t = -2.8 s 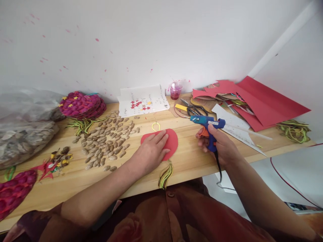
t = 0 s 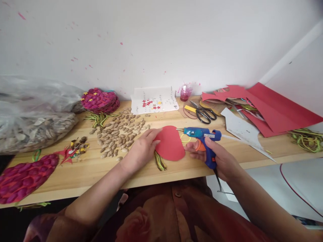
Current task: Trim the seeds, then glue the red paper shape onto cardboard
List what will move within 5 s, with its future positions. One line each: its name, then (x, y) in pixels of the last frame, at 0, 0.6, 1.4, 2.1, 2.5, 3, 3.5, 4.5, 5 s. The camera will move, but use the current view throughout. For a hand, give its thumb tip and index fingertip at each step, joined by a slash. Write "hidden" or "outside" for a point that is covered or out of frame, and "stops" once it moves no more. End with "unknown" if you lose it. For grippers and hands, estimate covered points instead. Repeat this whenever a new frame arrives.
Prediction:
blue hot glue gun: (205, 138) (211, 128) (214, 130) (217, 130) (217, 131) (216, 130) (205, 124) (195, 120) (199, 119)
left hand: (158, 140)/(163, 130) (160, 141)/(169, 138) (175, 124)/(180, 124) (182, 125)/(181, 128) (189, 133)/(189, 136) (169, 116)/(169, 119) (157, 122)/(156, 117) (170, 135)/(169, 120) (176, 140)/(176, 119)
right hand: (205, 137)/(195, 143) (210, 124)/(201, 132) (213, 128)/(204, 135) (216, 127)/(208, 134) (217, 129)/(209, 135) (217, 128)/(208, 136) (204, 120)/(195, 128) (182, 129)/(185, 127) (183, 131)/(186, 124)

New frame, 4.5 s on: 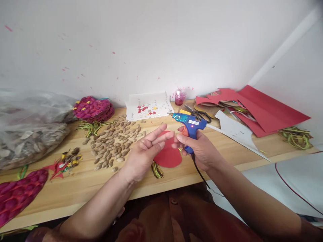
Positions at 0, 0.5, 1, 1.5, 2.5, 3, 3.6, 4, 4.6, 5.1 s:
blue hot glue gun: (191, 125) (194, 124) (195, 125) (195, 125) (193, 126) (193, 127) (193, 128) (194, 128) (204, 128) (203, 126)
left hand: (166, 142)/(165, 126) (173, 147)/(172, 125) (172, 151)/(176, 129) (173, 148)/(171, 129) (172, 145)/(171, 130) (170, 143)/(170, 132) (181, 146)/(181, 144) (175, 134)/(172, 139) (155, 118)/(158, 120) (156, 129)/(159, 128)
right hand: (178, 135)/(181, 132) (179, 136)/(182, 129) (180, 140)/(183, 130) (180, 141)/(182, 131) (178, 142)/(181, 132) (179, 143)/(181, 134) (178, 143)/(179, 137) (181, 141)/(182, 136) (193, 135)/(193, 134) (193, 131)/(193, 131)

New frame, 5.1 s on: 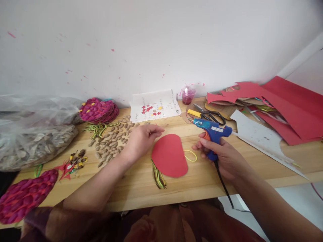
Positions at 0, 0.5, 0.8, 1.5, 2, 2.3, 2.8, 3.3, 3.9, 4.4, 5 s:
blue hot glue gun: (214, 132) (193, 127) (213, 139) (217, 147) (206, 147) (202, 148) (223, 145) (223, 142) (215, 142) (203, 144) (201, 146)
red paper and cardboard lantern shape with loop and tassel: (170, 156) (169, 160) (177, 165) (170, 169) (175, 172) (175, 172) (180, 172) (184, 170) (182, 174) (181, 172) (177, 170)
left hand: (159, 133)/(163, 132) (159, 165)/(160, 145) (167, 173)/(169, 146) (148, 160)/(161, 148) (157, 165)/(163, 152) (150, 159)/(157, 150) (169, 174)/(179, 169) (175, 167)/(183, 156) (174, 164)/(178, 161) (176, 174)/(180, 168) (172, 176)/(177, 172)
right hand: (201, 139)/(201, 137) (184, 135)/(184, 133) (199, 143)/(200, 141) (204, 154)/(204, 152) (194, 157)/(192, 153) (191, 158)/(189, 156) (209, 153)/(208, 150) (210, 148)/(208, 145) (203, 152)/(200, 150) (197, 152)/(196, 156) (194, 155)/(194, 160)

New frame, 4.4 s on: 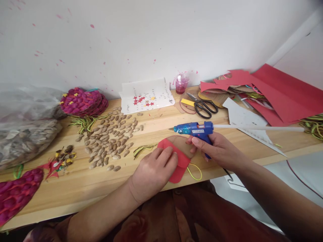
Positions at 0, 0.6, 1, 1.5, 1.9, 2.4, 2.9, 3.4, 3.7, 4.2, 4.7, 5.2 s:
blue hot glue gun: (198, 131) (196, 133) (194, 134) (192, 137) (190, 138) (192, 139) (195, 143) (199, 148) (203, 152) (212, 159) (215, 163) (220, 157)
left hand: (172, 161)/(175, 156) (168, 164)/(172, 160) (167, 164)/(170, 160) (170, 166)/(170, 163) (170, 165)/(170, 163) (170, 164)/(170, 164) (169, 164)/(170, 165) (170, 165)/(170, 165) (169, 165)/(170, 165) (169, 164)/(171, 165) (168, 165)/(172, 161) (169, 160)/(171, 152)
right hand: (192, 138)/(190, 143) (189, 142)/(189, 147) (188, 143)/(196, 153) (188, 145)/(198, 152) (185, 145)/(195, 152) (187, 147)/(199, 154) (192, 152)/(204, 159) (197, 158)/(202, 162) (199, 161)/(211, 168) (209, 170)/(224, 177) (213, 176)/(231, 183) unknown

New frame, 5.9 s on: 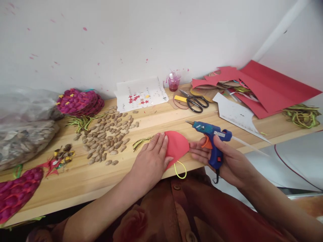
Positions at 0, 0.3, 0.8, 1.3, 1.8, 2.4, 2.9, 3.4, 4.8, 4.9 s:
blue hot glue gun: (214, 136) (212, 136) (211, 136) (211, 136) (209, 136) (210, 136) (211, 136) (210, 136) (200, 125) (199, 126)
left hand: (170, 156)/(166, 138) (169, 150)/(165, 132) (154, 126)/(150, 128) (176, 164)/(168, 137) (185, 191)/(179, 149) (178, 176)/(179, 147) (175, 158)/(167, 134) (185, 176)/(182, 147) (168, 144)/(176, 133) (170, 143)/(176, 134)
right hand: (212, 135)/(202, 143) (209, 135)/(200, 143) (208, 135)/(200, 143) (208, 135)/(200, 141) (205, 136)/(198, 141) (206, 136)/(198, 141) (206, 135)/(197, 140) (205, 136)/(197, 141) (198, 127)/(190, 135) (198, 128)/(189, 136)

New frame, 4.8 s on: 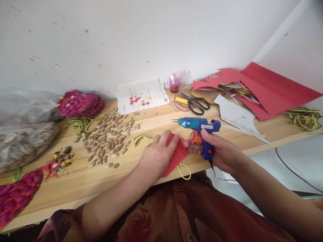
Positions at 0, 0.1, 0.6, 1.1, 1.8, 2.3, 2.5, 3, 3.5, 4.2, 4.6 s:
blue hot glue gun: (203, 128) (202, 129) (198, 132) (189, 134) (189, 134) (196, 138) (198, 140) (206, 146) (213, 153) (219, 151) (224, 142)
left hand: (169, 147)/(178, 135) (171, 146)/(178, 136) (172, 152)/(172, 152) (173, 152)/(172, 155) (171, 152)/(171, 156) (170, 151)/(170, 155) (170, 151)/(170, 155) (170, 151)/(170, 155) (169, 151)/(173, 148) (170, 152)/(174, 145) (177, 161)/(177, 146)
right hand: (201, 130)/(192, 138) (200, 132)/(191, 139) (195, 138)/(200, 149) (186, 140)/(199, 147) (186, 140)/(197, 147) (193, 144)/(205, 152) (196, 146)/(208, 153) (203, 154)/(218, 162) (210, 162)/(228, 170) (217, 161)/(227, 170) (220, 140)/(212, 149)

